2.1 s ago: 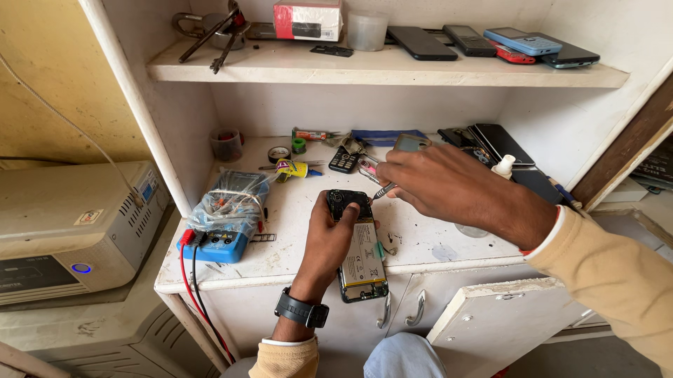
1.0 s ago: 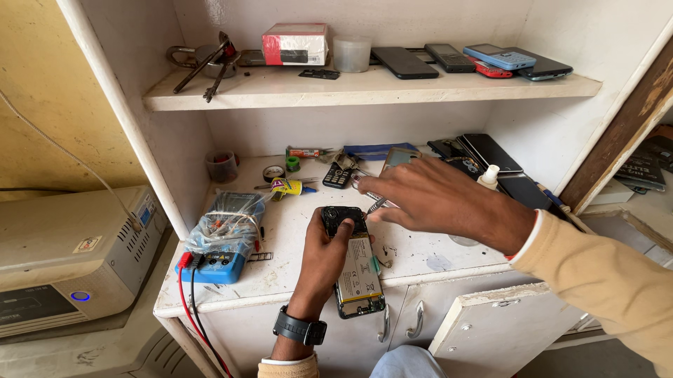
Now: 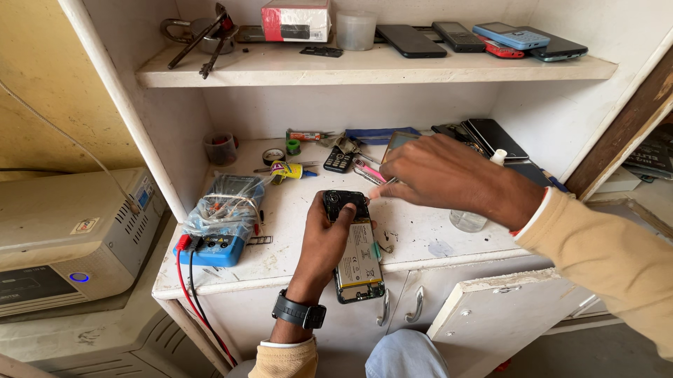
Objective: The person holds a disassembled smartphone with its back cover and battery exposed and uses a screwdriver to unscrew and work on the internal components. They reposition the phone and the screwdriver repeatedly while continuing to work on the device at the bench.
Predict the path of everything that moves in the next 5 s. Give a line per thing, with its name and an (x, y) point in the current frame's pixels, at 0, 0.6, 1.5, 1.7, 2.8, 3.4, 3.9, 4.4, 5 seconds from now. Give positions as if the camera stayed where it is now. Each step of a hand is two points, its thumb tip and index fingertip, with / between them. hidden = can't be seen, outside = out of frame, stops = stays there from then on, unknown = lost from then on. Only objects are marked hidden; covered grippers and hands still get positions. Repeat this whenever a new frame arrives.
silver precision screwdriver: (389, 183) (386, 184) (384, 189) (375, 194) (389, 158) (424, 197) (422, 195) (412, 203) (389, 213)
left hand: (352, 205)/(350, 200) (352, 205)/(350, 198) (351, 203)/(353, 195) (350, 201)/(352, 195) (350, 200)/(349, 194) (348, 199)/(349, 192) (322, 191)/(338, 182) (314, 189)/(337, 183) (315, 191)/(338, 193)
right hand: (382, 199)/(394, 179) (383, 203)/(361, 174) (385, 203)/(373, 181) (376, 201)/(380, 183) (381, 169)/(380, 153) (434, 192)/(423, 194) (429, 193)/(419, 193) (408, 209)/(399, 194) (363, 229)/(380, 215)

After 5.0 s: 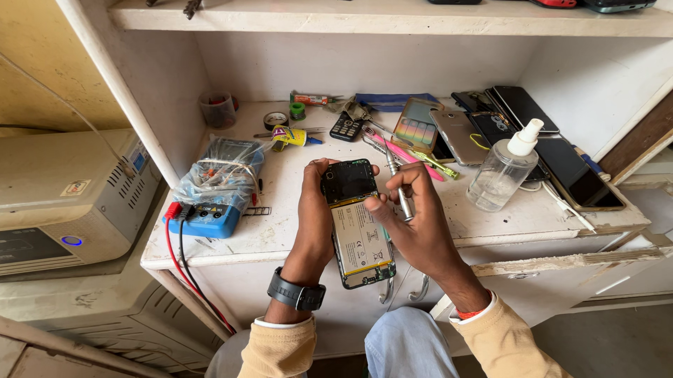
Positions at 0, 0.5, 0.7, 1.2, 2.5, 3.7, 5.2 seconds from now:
opened smartphone with exposed battery: (357, 224) (367, 216) (369, 213) (372, 208) (345, 188) (343, 184) (359, 195)
silver precision screwdriver: (400, 187) (406, 181) (407, 180) (413, 183) (493, 203) (460, 171) (398, 139)
left hand: (319, 159)/(344, 163) (341, 183)/(358, 169) (353, 196)/(360, 171) (374, 210)/(372, 158) (343, 180)/(332, 160) (344, 178)/(336, 152) (359, 185)/(341, 146)
right hand: (369, 204)/(390, 189) (371, 198)/(398, 182) (374, 197)/(400, 182) (383, 194)/(406, 183) (483, 202)/(474, 188) (449, 170)/(449, 180) (398, 139)/(383, 133)

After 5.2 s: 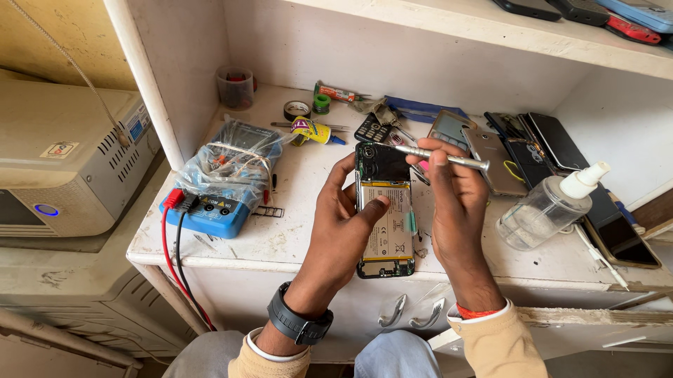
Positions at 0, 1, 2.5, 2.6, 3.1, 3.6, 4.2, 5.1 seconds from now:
silver precision screwdriver: (439, 156) (425, 178) (422, 183) (420, 181) (410, 151) (402, 147) (410, 139) (400, 155)
left hand: (388, 201)/(372, 153) (386, 200)/(369, 153) (385, 200)/(370, 152) (385, 199)/(368, 150) (386, 198)/(366, 148) (385, 200)/(382, 159) (381, 177)/(396, 172) (390, 200)/(371, 158)
right hand: (440, 156)/(422, 146) (427, 179)/(410, 172) (413, 179)/(405, 177) (408, 176)/(402, 176) (388, 148)/(400, 155) (374, 150)/(392, 160) (363, 148)/(398, 106) (388, 175)/(400, 147)

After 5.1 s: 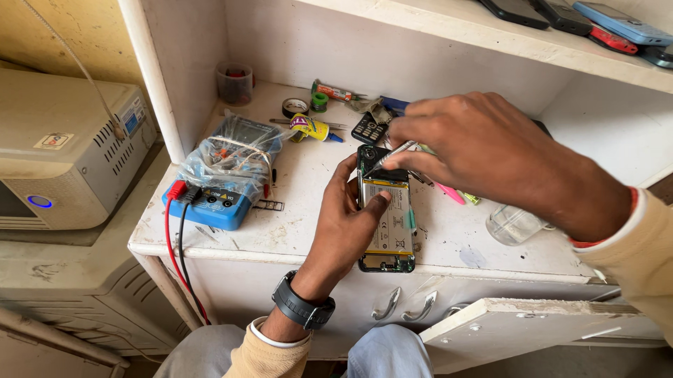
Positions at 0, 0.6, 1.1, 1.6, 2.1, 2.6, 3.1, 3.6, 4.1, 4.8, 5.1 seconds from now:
silver precision screwdriver: (400, 151) (393, 151) (386, 149) (393, 150) (389, 158) (385, 167) (382, 170) (386, 171) (389, 172) stops
right hand: (389, 170)/(400, 144) (384, 173)/(391, 152) (384, 170)/(411, 154) (385, 175)/(419, 159) (381, 179)/(406, 158) (393, 177)/(402, 162) (397, 177)/(397, 165) (385, 174)/(440, 166) (401, 190)/(407, 172) (388, 193)/(408, 175) (387, 193)/(408, 175)

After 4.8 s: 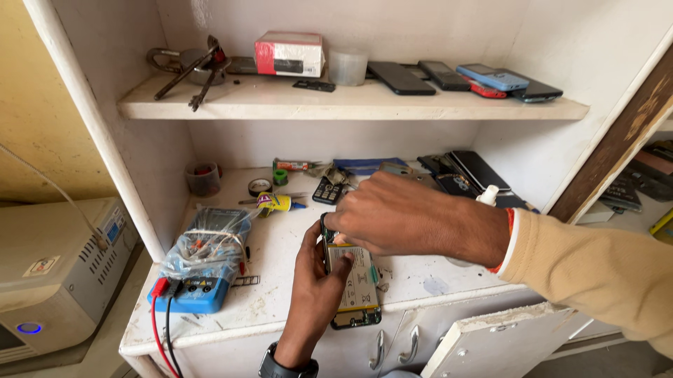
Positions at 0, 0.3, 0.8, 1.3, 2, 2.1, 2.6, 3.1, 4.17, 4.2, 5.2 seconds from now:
silver precision screwdriver: (341, 231) (342, 231) (344, 231) (369, 195) (363, 200) (363, 200) (365, 192) stops
right hand: (343, 248)/(356, 229) (342, 248)/(356, 228) (357, 248)/(335, 219) (361, 211)/(351, 202) (355, 202)/(358, 204) (353, 204)/(358, 205) (360, 191)/(359, 193) (366, 190)/(365, 196) (366, 188)/(365, 195) (366, 188)/(366, 195) (360, 192)/(361, 194)

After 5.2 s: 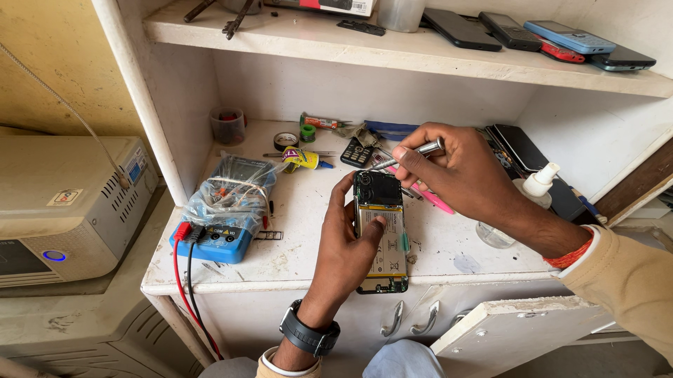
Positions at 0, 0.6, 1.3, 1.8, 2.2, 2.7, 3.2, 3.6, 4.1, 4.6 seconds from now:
silver precision screwdriver: (406, 156) (405, 158) (408, 155) (417, 156) (413, 182) (409, 186) (408, 189) stops
right hand: (401, 154)/(400, 157) (401, 157)/(398, 159) (403, 154)/(401, 157) (416, 153)/(411, 157) (415, 178)/(408, 176) (412, 188)/(409, 185) (408, 191)/(405, 187) (405, 194)/(403, 190) stops

